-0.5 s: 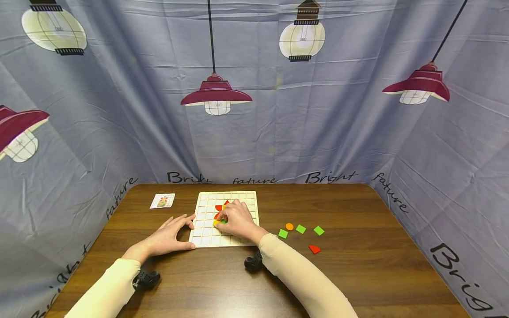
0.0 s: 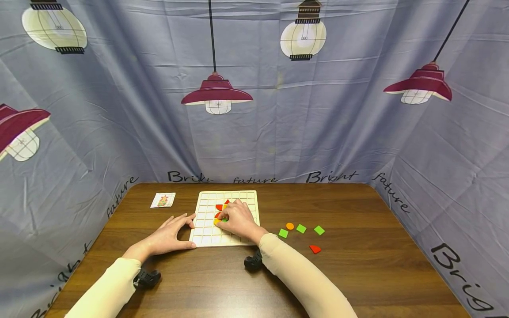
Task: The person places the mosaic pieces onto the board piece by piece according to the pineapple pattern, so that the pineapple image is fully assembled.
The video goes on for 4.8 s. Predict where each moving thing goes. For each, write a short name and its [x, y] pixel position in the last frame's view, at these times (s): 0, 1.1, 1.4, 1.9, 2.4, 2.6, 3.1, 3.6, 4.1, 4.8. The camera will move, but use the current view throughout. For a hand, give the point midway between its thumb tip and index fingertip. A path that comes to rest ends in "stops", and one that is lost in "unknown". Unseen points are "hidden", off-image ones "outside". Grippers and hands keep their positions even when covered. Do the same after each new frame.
orange round mosaic piece: [290, 226] [290, 226] [290, 226] [290, 226] [290, 226] [290, 226] [290, 226] [289, 226] [288, 226] [279, 219]
right hand: [221, 223] [234, 215] [251, 208] [277, 208] [293, 222] [295, 225] [294, 228] [294, 227] [294, 228] [284, 221]

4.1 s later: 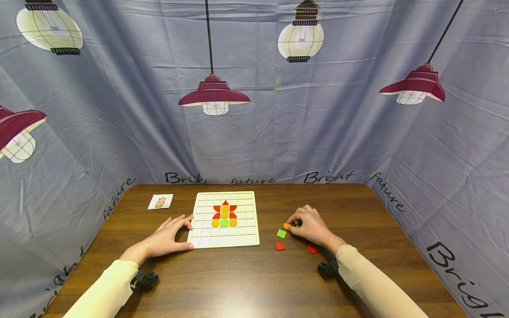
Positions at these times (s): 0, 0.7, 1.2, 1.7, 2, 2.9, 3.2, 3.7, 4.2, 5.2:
orange round mosaic piece: [286, 226] [277, 219] [249, 222] [227, 231] stops
right hand: [292, 228] [282, 221] [254, 224] [233, 232] [230, 232] [231, 231] [238, 225] [256, 216] [284, 217] [287, 235]

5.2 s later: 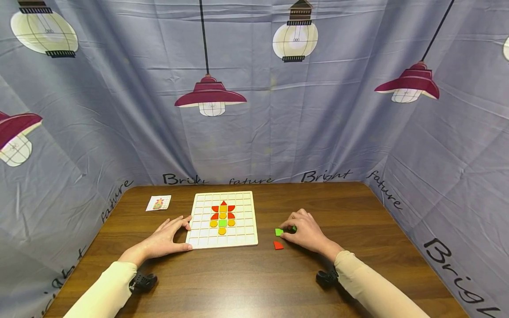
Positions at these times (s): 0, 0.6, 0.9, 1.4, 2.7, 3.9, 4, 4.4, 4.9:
green square mosaic piece: [279, 231] [279, 231] [279, 231] [279, 232] [247, 225] [231, 230] stops
right hand: [285, 234] [286, 234] [286, 234] [286, 234] [255, 226] [239, 231] [239, 231] [239, 231] [246, 228]

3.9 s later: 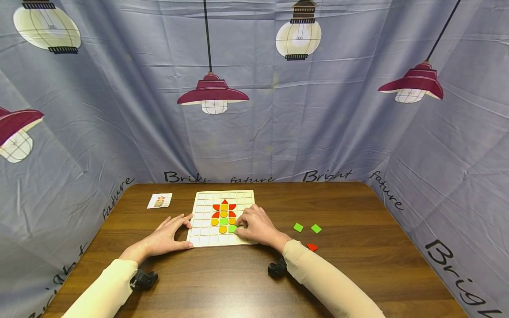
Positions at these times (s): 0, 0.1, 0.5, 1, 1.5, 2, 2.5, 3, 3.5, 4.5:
green square mosaic piece: [316, 228] [316, 228] [316, 228] [316, 228] [316, 228] [316, 228] [315, 228] [315, 228] [315, 228] [305, 221]
right hand: [240, 230] [240, 230] [240, 230] [247, 227] [280, 218] [317, 226] [320, 230] [322, 230] [322, 230] [313, 224]

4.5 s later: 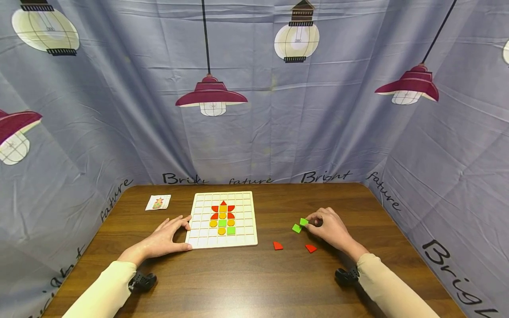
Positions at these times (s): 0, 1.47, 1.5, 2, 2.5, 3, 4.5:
green square mosaic piece: [304, 222] [213, 232] stops
right hand: [311, 225] [220, 233] [220, 233] [219, 232] [219, 232] [226, 227] [280, 247]

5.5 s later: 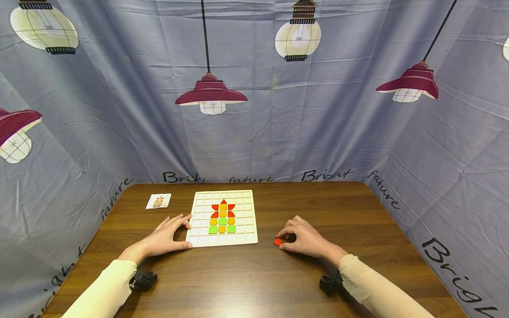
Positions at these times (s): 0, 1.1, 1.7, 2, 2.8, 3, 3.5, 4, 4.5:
red quarter-circle mosaic piece: [278, 242] [268, 236] [232, 238] stops
right hand: [283, 245] [272, 241] [237, 240] [236, 239] [237, 240] [237, 240] [236, 239] [243, 233] [281, 222]

